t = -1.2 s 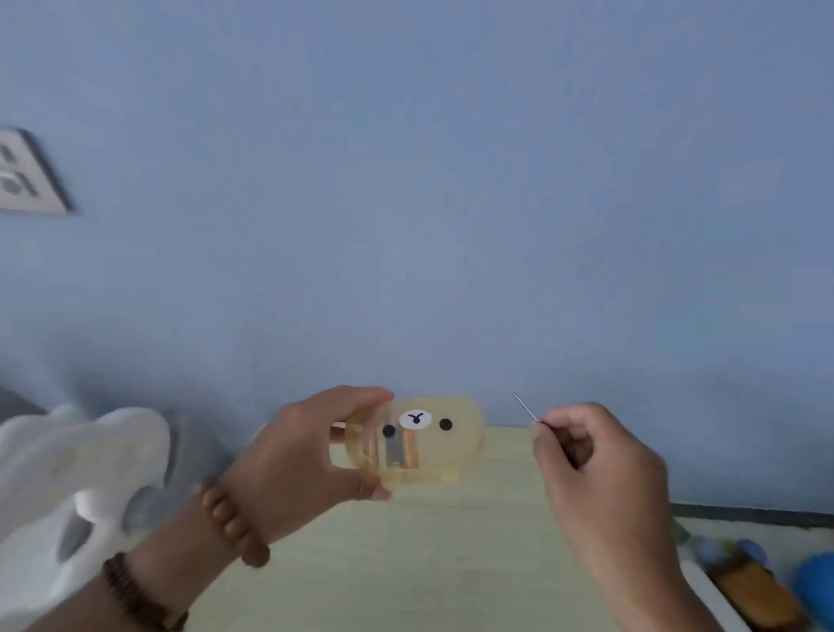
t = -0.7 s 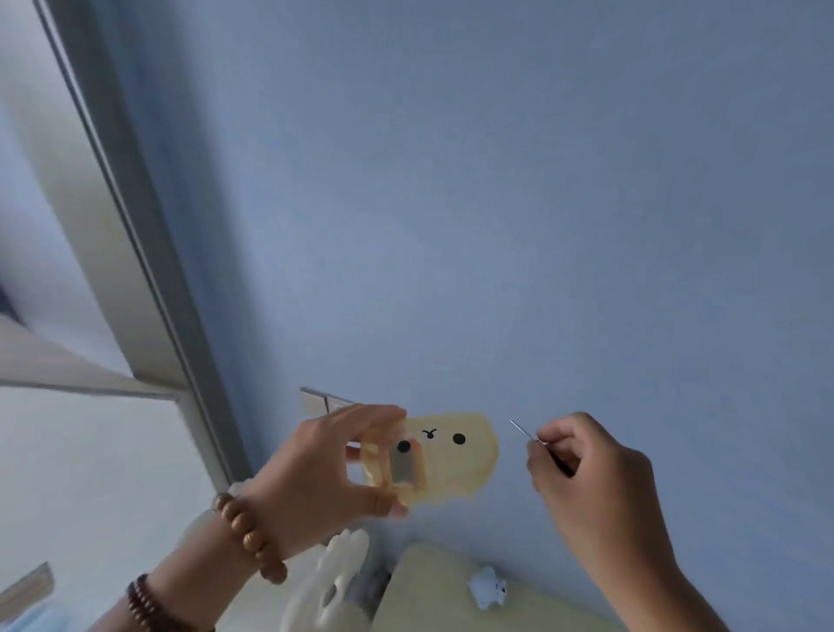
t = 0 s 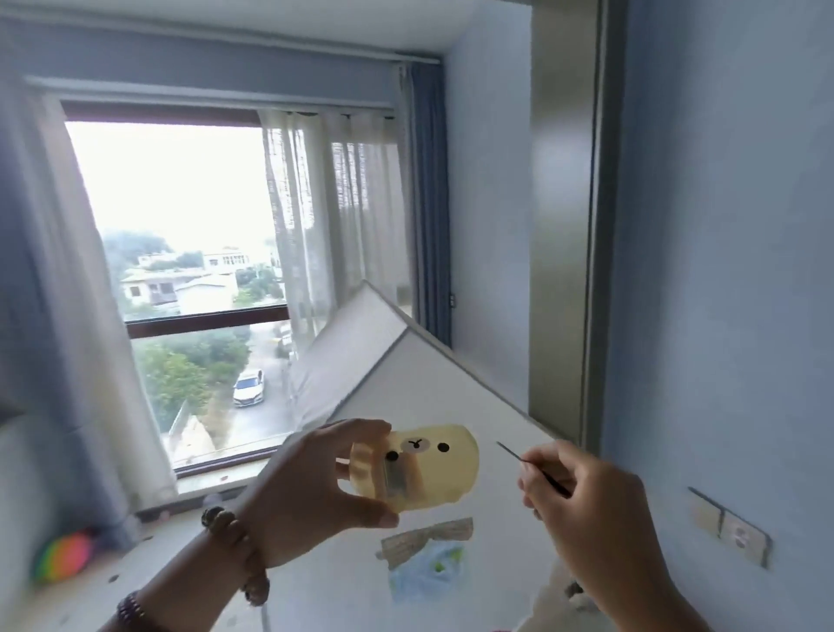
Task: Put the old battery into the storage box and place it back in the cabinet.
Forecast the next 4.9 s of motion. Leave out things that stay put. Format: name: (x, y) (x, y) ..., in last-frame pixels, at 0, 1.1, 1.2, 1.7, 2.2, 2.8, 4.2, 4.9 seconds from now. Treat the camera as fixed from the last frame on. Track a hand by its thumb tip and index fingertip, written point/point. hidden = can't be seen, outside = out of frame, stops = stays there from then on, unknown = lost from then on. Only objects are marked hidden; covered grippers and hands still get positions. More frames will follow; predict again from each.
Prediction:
translucent yellow bear-face storage box: (414, 468) outside outside outside outside outside outside outside
small black-handled screwdriver: (533, 469) outside outside (27, 384) (20, 354) (14, 336) outside outside
left hand: (391, 533)/(395, 439) outside outside outside outside outside outside outside
right hand: (526, 476)/(521, 475) outside outside (24, 390)/(19, 389) (20, 358)/(14, 356) (14, 339)/(8, 340) outside outside

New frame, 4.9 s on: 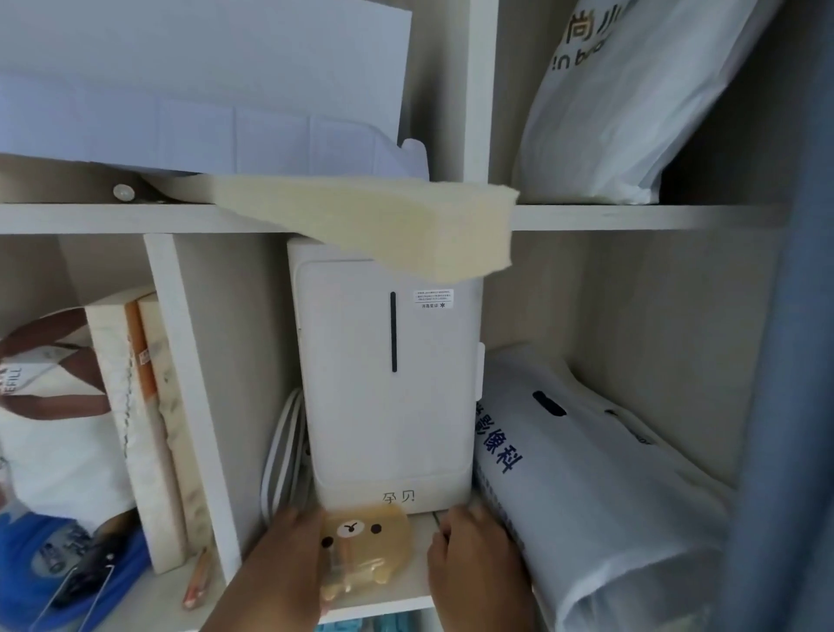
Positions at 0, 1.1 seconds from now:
left hand: (329, 559)/(342, 489) (299, 587)/(321, 481)
right hand: (438, 524)/(440, 529) (443, 552)/(443, 544)

